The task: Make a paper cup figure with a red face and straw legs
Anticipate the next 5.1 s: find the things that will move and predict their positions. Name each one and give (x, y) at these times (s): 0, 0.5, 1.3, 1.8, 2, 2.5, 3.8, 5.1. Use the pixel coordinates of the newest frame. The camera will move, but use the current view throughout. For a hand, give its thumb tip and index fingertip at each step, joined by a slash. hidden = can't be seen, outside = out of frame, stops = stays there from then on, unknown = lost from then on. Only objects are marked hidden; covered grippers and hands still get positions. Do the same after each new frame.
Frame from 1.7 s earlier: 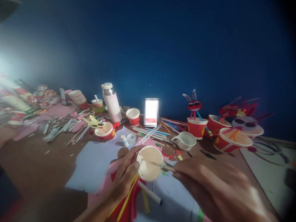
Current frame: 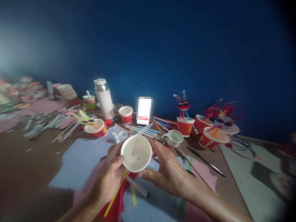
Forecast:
red paper cup with white inside: (136, 154) (149, 166) (167, 174) stops
red face figure with yellow ears and straw legs: (123, 181) (123, 181) (123, 181) (123, 181) (123, 181) (123, 181) hidden (129, 164)
black pen: (206, 162) (206, 162) (206, 162) (206, 162) (206, 162) (206, 162) (170, 158) hidden
black pen cap: hidden hidden (185, 154) (172, 180) (170, 171) (144, 139) (157, 150) hidden
left hand: (124, 152)/(129, 144) (149, 180)/(143, 154) (139, 167)/(141, 153) (177, 175)/(176, 191) (170, 174)/(169, 176) (149, 138)/(144, 138) (160, 145)/(157, 151) (123, 170)/(118, 176)
right hand: (137, 177)/(141, 138) (172, 168)/(163, 155) (190, 156)/(187, 157) (177, 182)/(173, 178) (186, 172)/(179, 162) (214, 154)/(212, 158) (175, 162)/(167, 159) (187, 157)/(183, 148)

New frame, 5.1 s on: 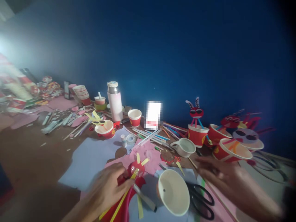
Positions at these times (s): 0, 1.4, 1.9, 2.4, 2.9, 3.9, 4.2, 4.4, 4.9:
red face figure with yellow ears and straw legs: (136, 171) (172, 142) (170, 143) (164, 139) (160, 139) (161, 138) (161, 140) (158, 141) (163, 144)
left hand: (130, 177)/(124, 183) (163, 152)/(158, 156) (168, 148)/(167, 150) (166, 143)/(166, 143) (159, 138)/(157, 146) (158, 138)/(158, 150) (159, 138)/(158, 151) (164, 143)/(159, 151) (169, 148)/(169, 150)
right hand: (201, 171)/(197, 160) (174, 144)/(169, 149) (176, 149)/(170, 154) (171, 145)/(166, 154) (168, 147)/(158, 155) (157, 155)/(155, 164) (157, 156)/(155, 164) (155, 157)/(158, 168) (172, 146)/(167, 152)

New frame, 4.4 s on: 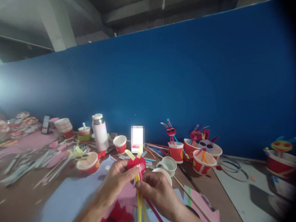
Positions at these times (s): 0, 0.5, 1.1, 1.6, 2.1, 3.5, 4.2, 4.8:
red face figure with yellow ears and straw legs: (137, 165) (139, 167) (146, 166) (142, 170) (141, 168) (144, 162) (146, 160) (144, 162)
left hand: (141, 167)/(140, 174) (145, 170)/(148, 172) (144, 167)/(146, 179) (145, 176)/(150, 178) (146, 173)/(149, 176) (138, 165)/(135, 175) (143, 166)/(144, 176) (142, 165)/(144, 166)
right hand: (137, 182)/(141, 193) (147, 168)/(147, 174) (151, 166)/(154, 173) (152, 164)/(152, 177) (145, 169)/(149, 177) (147, 167)/(153, 176) (152, 164)/(154, 173) (158, 158)/(152, 170)

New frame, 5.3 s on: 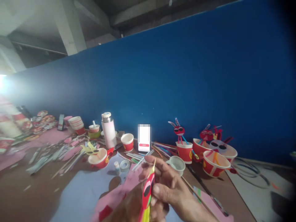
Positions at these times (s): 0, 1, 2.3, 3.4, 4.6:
red face figure with yellow ears and straw legs: (148, 188) (156, 165) (155, 163) (155, 164) (152, 163)
left hand: (151, 187)/(145, 206) (156, 170)/(158, 168) (163, 180)/(164, 184) (151, 167)/(151, 174) (152, 166)/(150, 171)
right hand: (156, 190)/(146, 161) (159, 164)/(161, 155) (156, 165)/(154, 163) (152, 167)/(150, 166) (155, 163)/(151, 164)

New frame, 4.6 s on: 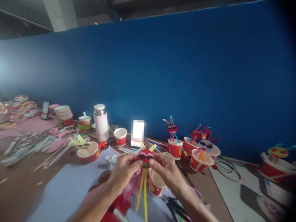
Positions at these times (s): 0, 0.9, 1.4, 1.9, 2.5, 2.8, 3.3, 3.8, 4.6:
red paper cup with white inside: (157, 183) (160, 177) (136, 179) (132, 178) (133, 178) (135, 177) (136, 178) stops
red face figure with yellow ears and straw legs: (146, 158) (203, 141) (193, 151) (170, 160) (161, 163) (163, 163) (156, 165) (156, 163) (155, 161)
left hand: (145, 161)/(144, 166) (164, 189)/(151, 153) (141, 184)/(125, 159) (141, 183)/(122, 160) (139, 185)/(122, 161) (137, 191)/(123, 162) (140, 187)/(125, 162) (138, 189)/(130, 164) (127, 183)/(132, 166)
right hand: (150, 159)/(145, 159) (195, 143)/(195, 139) (184, 155)/(184, 148) (162, 165)/(164, 159) (157, 167)/(158, 164) (158, 166)/(158, 163) (152, 168)/(152, 165) (153, 165)/(154, 169) (153, 162)/(155, 166)

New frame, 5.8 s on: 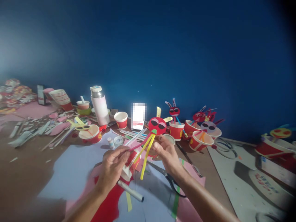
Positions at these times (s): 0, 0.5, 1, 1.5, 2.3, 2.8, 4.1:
red paper cup with white inside: (133, 163) (133, 165) (133, 169) (134, 171) (147, 160) (148, 158) hidden
red face figure with yellow ears and straw legs: (157, 126) (162, 131) (151, 137) (148, 138) (151, 141) (152, 141) (144, 169)
left hand: (130, 152)/(132, 153) (133, 155)/(136, 155) (140, 147)/(143, 141) (147, 143)/(147, 151) (150, 147)/(145, 158) (148, 149)/(151, 155) (146, 170)/(137, 186)
right hand: (153, 143)/(148, 137) (139, 151)/(137, 154) (143, 162)/(149, 166) (142, 166)/(148, 170) (154, 143)/(151, 142) (154, 141)/(155, 144) (156, 180)/(144, 170)

